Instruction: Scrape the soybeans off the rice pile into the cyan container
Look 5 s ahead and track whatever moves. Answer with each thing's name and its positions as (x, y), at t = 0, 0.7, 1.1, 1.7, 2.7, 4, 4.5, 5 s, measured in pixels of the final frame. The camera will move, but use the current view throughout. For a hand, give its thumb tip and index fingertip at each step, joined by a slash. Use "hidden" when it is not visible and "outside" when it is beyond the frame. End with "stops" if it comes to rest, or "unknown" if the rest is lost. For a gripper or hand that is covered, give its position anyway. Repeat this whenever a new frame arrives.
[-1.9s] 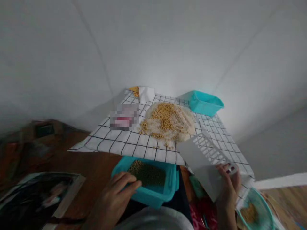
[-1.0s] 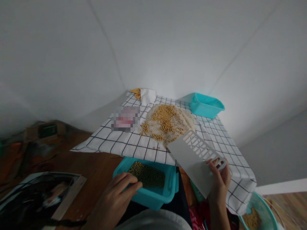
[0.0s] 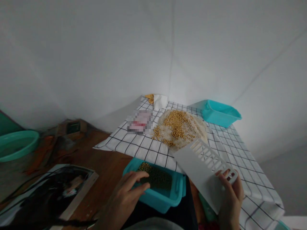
white slotted plastic scraper: (205, 171) (206, 172) (206, 173) (201, 170) (212, 177) (208, 177) (219, 176) (213, 176)
cyan container with soybeans: (155, 183) (156, 178) (154, 178) stops
left hand: (139, 185)/(149, 187) (140, 180)/(149, 187) (139, 182)/(148, 190) (142, 183)/(150, 189) (141, 180)/(148, 186) stops

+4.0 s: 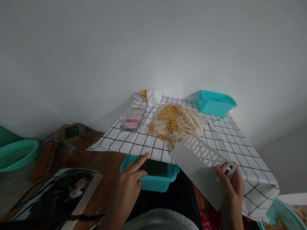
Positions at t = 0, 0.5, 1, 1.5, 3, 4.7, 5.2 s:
white slotted plastic scraper: (202, 167) (214, 165) (208, 165) (207, 163) hidden (204, 140) (205, 137)
right hand: (218, 166)/(222, 169) (227, 166)/(233, 170) (223, 167)/(227, 169) (222, 163)/(226, 167) unknown

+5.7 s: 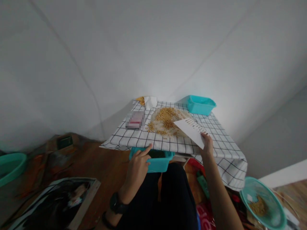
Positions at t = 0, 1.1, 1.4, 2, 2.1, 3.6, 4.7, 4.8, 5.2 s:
white slotted plastic scraper: (191, 131) (193, 132) (189, 133) (187, 134) (187, 134) (185, 131) (176, 123) (176, 122) (178, 119)
cyan container with soybeans: (152, 159) (163, 166) (161, 165) (161, 168) (160, 167) (161, 170) hidden hidden (159, 172)
left hand: (148, 161)/(152, 165) (156, 181)/(165, 175) (146, 164)/(144, 159) (142, 161)/(140, 155) (142, 162)/(140, 155) (138, 166)/(139, 157) unknown
right hand: (204, 131)/(202, 130) (203, 132)/(202, 130) (199, 130)/(200, 129) (194, 131)/(197, 132) (194, 131)/(197, 132) (189, 128)/(194, 130) (181, 124)/(187, 125) (181, 123)/(186, 122) (183, 119)/(186, 116)

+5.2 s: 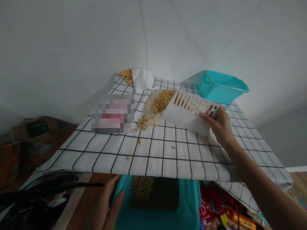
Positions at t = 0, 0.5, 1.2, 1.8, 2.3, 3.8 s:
white slotted plastic scraper: (190, 112) (193, 109) (197, 108) (192, 113) (166, 124) (168, 152)
right hand: (200, 114)/(204, 108) (203, 111)/(208, 106) (210, 110)/(214, 103) (203, 117)/(209, 112) (178, 127)/(184, 121) (185, 148)/(191, 142)

